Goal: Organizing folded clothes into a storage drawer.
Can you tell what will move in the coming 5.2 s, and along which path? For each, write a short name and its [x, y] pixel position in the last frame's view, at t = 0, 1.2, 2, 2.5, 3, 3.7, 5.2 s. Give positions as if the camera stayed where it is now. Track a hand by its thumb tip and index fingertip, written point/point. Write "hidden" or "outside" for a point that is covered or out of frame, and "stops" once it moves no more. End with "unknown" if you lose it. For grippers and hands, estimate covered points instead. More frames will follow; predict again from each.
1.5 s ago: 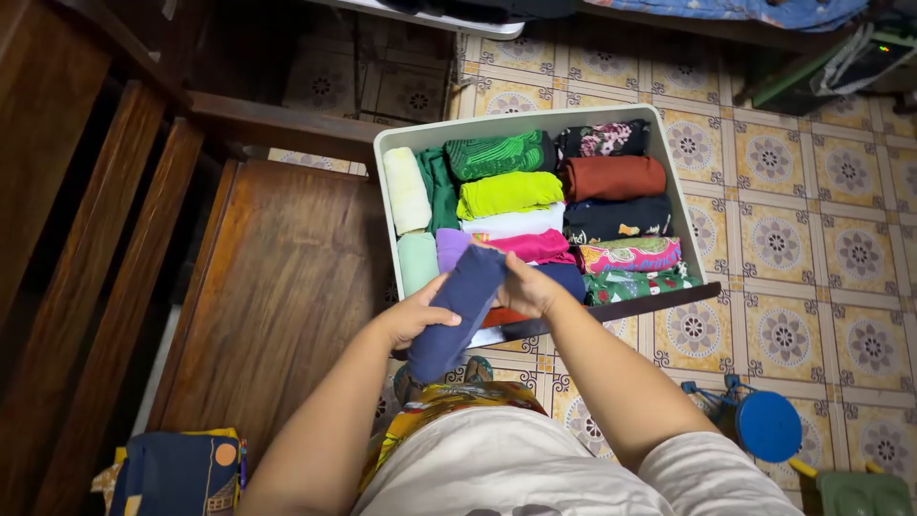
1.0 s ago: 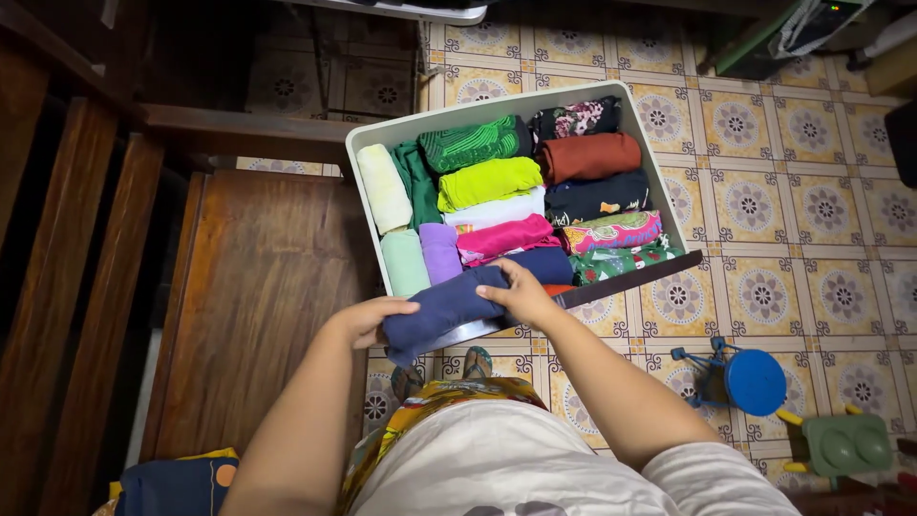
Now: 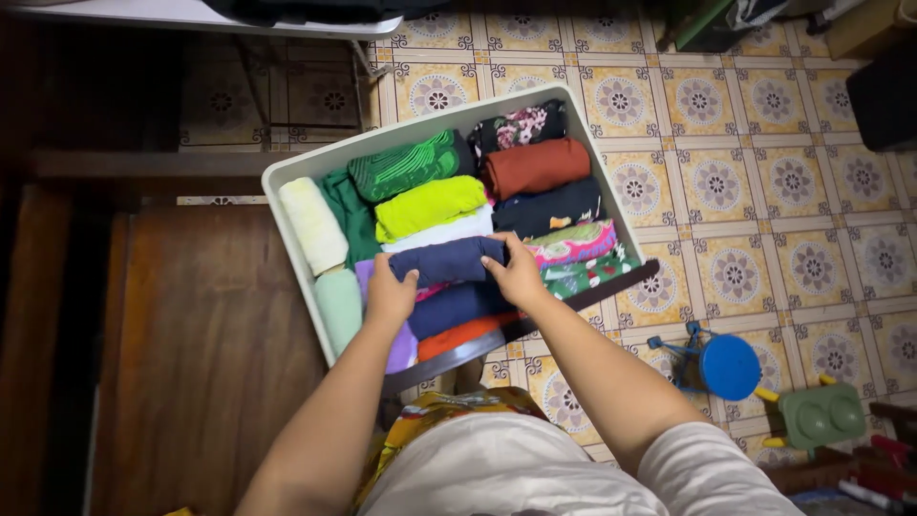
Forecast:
plain navy rolled garment: [449, 262] [438, 258] [435, 266] [428, 266] [417, 257] stops
left hand: [414, 270]/[395, 257] [466, 307]/[461, 273] [432, 292]/[417, 257] [427, 294]/[407, 259] [408, 305]/[388, 275] [205, 424]/[165, 413] outside
right hand: [482, 259]/[489, 239] [475, 245]/[484, 228] [451, 296]/[451, 251] [442, 295]/[441, 250] [424, 297]/[415, 260] [231, 409]/[191, 390] [105, 515]/outside

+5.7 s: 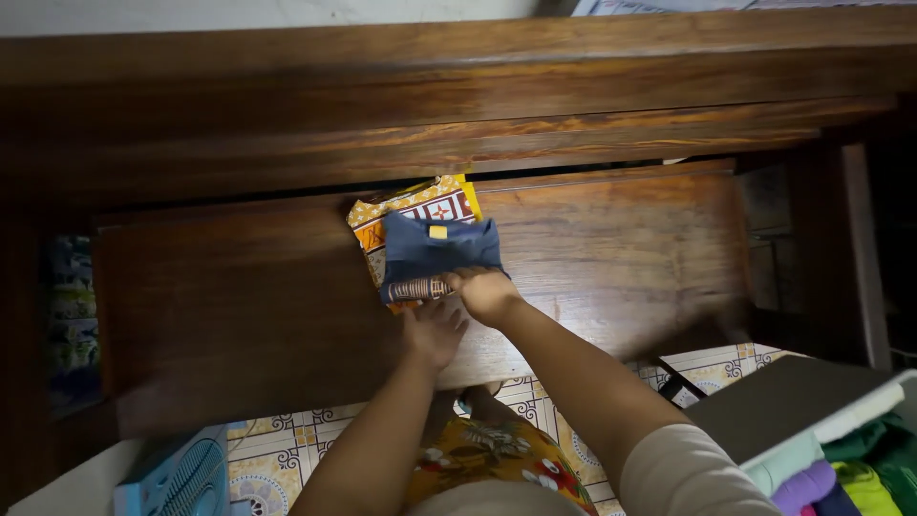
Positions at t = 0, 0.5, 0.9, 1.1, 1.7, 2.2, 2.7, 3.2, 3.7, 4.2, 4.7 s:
blue T-shirt with orange lettering: [441, 258] [468, 281] [594, 316] [653, 346] outside outside outside outside outside outside outside
left hand: [404, 306]/[442, 295] [438, 280]/[488, 270] [550, 304]/[594, 312] [594, 327]/[639, 337] [813, 497]/outside outside outside outside outside outside outside
right hand: [469, 291]/[446, 276] [504, 325]/[486, 303] [606, 388]/[604, 352] [656, 426]/[667, 388] outside outside outside outside outside outside outside

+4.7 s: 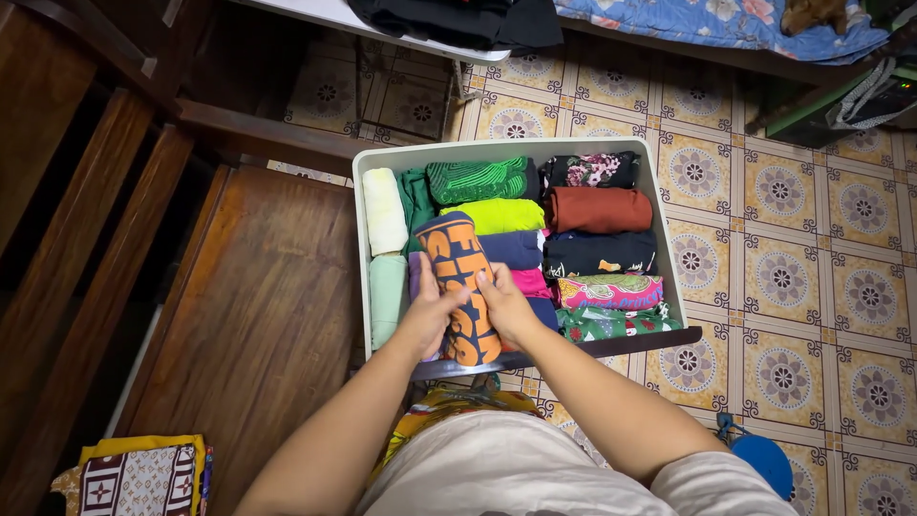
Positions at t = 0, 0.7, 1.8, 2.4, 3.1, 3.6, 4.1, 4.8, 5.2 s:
blue T-shirt with orange lettering: [461, 288] [457, 278] [409, 218] [413, 229] [407, 216] [313, 199] stops
white, orange and brown patterned garment: [136, 483] [136, 483] [136, 483] [136, 483] [136, 483] [136, 483] [136, 483] [136, 483] [73, 482]
left hand: [465, 290]/[425, 255] [456, 287]/[425, 255] [419, 272]/[407, 250] [431, 284]/[421, 261] [433, 288]/[414, 252] [431, 296]/[419, 268] [402, 306]/[385, 286] [157, 471]/[125, 465] [128, 511]/outside
right hand: [480, 272]/[475, 271] [466, 271]/[467, 259] [422, 221]/[431, 201] [423, 201]/[420, 181] [396, 221]/[399, 189] [436, 272]/[424, 233] [411, 303]/[383, 277] [179, 463]/[136, 442] [146, 474]/[125, 441]

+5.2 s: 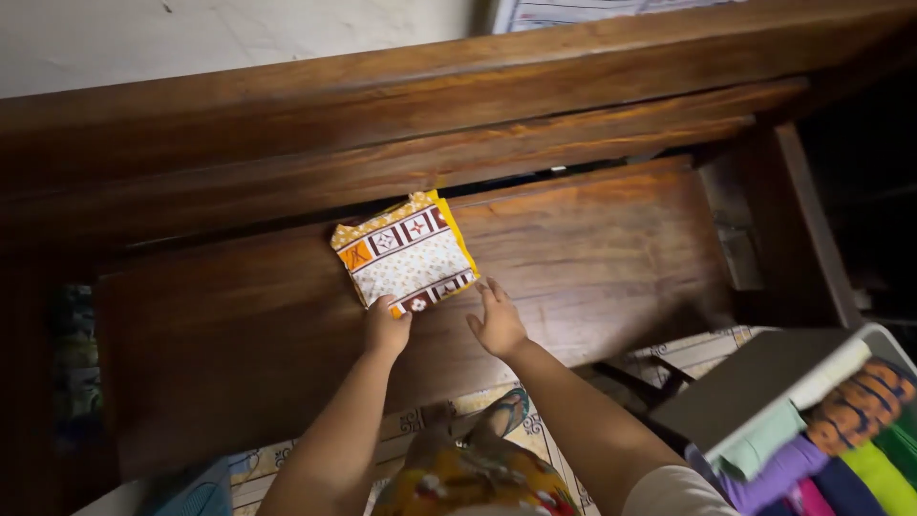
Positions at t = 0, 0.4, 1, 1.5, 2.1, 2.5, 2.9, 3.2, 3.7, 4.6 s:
white, orange and brown patterned garment: [405, 257] [419, 242] [429, 232] [488, 250] [512, 257] [517, 249] [515, 246] [523, 245] [514, 249] [530, 270]
folded stack of black floral and yellow clothes: [453, 232] [473, 209] [478, 194] [532, 225] [555, 239] [504, 272] stops
left hand: [410, 311]/[393, 295] [411, 282]/[385, 260] [427, 267]/[411, 247] [489, 291]/[476, 267] [501, 299]/[490, 274] [518, 308]/[522, 305] [519, 310]/[522, 300] [522, 291]/[525, 288] [497, 313]/[506, 316] [496, 267]/[525, 258]
right hand: [468, 317]/[479, 281] [478, 261]/[494, 238] [475, 249]/[488, 234] [531, 273]/[545, 258] [555, 289]/[578, 266] [558, 303]/[550, 293] [544, 295]/[538, 282] [542, 287]/[534, 265] [539, 278]/[526, 265] [538, 296]/[530, 285]

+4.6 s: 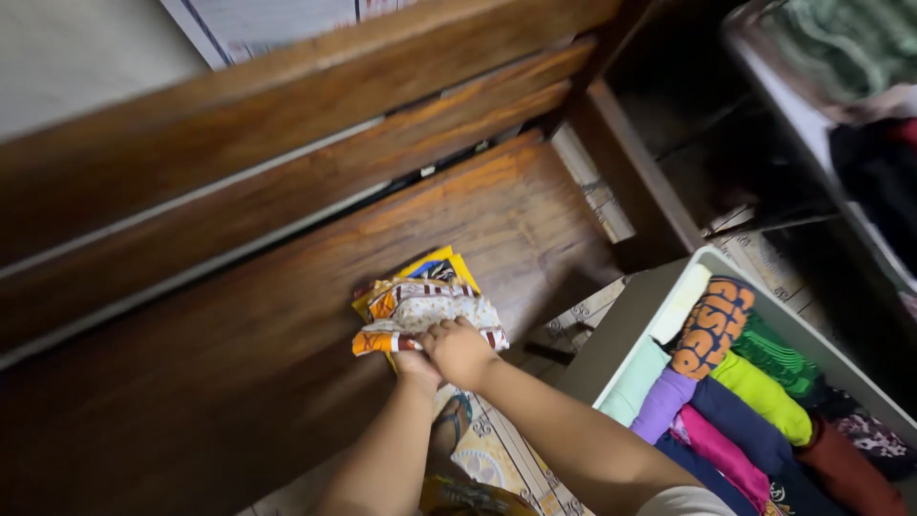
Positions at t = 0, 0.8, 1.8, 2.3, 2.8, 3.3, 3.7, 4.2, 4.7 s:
white, orange and brown patterned garment: [430, 317] [575, 367] outside outside outside outside outside outside outside
left hand: [394, 322]/[425, 301] [545, 334]/[578, 326] outside [847, 515]/outside [800, 492]/outside [826, 497]/outside outside outside outside
right hand: [436, 354]/[426, 342] [572, 471]/[574, 440] outside outside outside outside outside outside outside

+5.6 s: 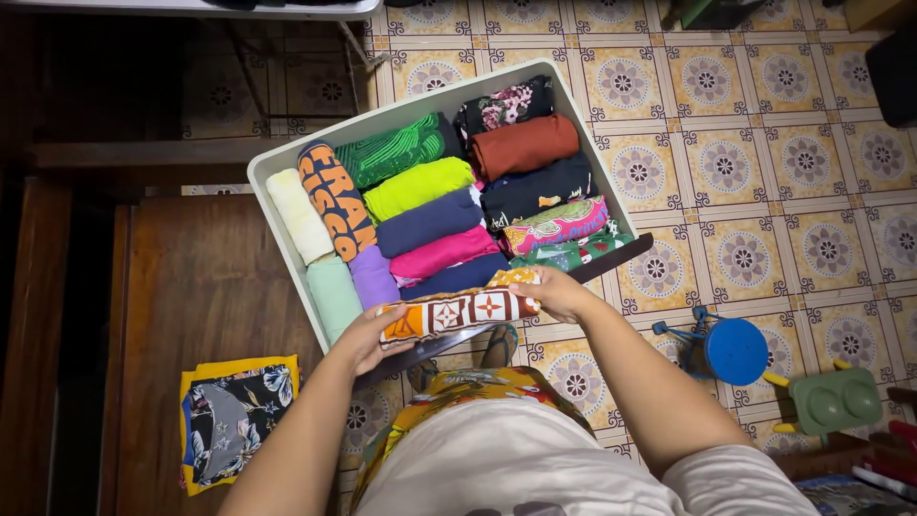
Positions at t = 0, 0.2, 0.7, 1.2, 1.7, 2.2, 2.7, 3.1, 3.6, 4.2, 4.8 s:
white, orange and brown patterned garment: [458, 310] [461, 300] [468, 241] [446, 181] [440, 181] [441, 178] [437, 178] [435, 163] stops
left hand: [401, 307]/[406, 307] [402, 298]/[397, 299] [413, 243]/[411, 237] [407, 191]/[392, 175] [400, 184]/[381, 182] [438, 196]/[428, 172] [437, 208]/[421, 173] [430, 217]/[408, 190] [379, 254]/[358, 236] [237, 404]/[202, 395] [174, 468]/[169, 457]
right hand: [511, 287]/[503, 282] [514, 279]/[511, 274] [521, 228]/[519, 206] [497, 158]/[504, 133] [467, 171]/[485, 150] [470, 170]/[469, 152] [468, 174]/[470, 149] [453, 192]/[451, 153] [391, 242]/[374, 209] [251, 381]/[211, 365] [206, 434]/[207, 408]

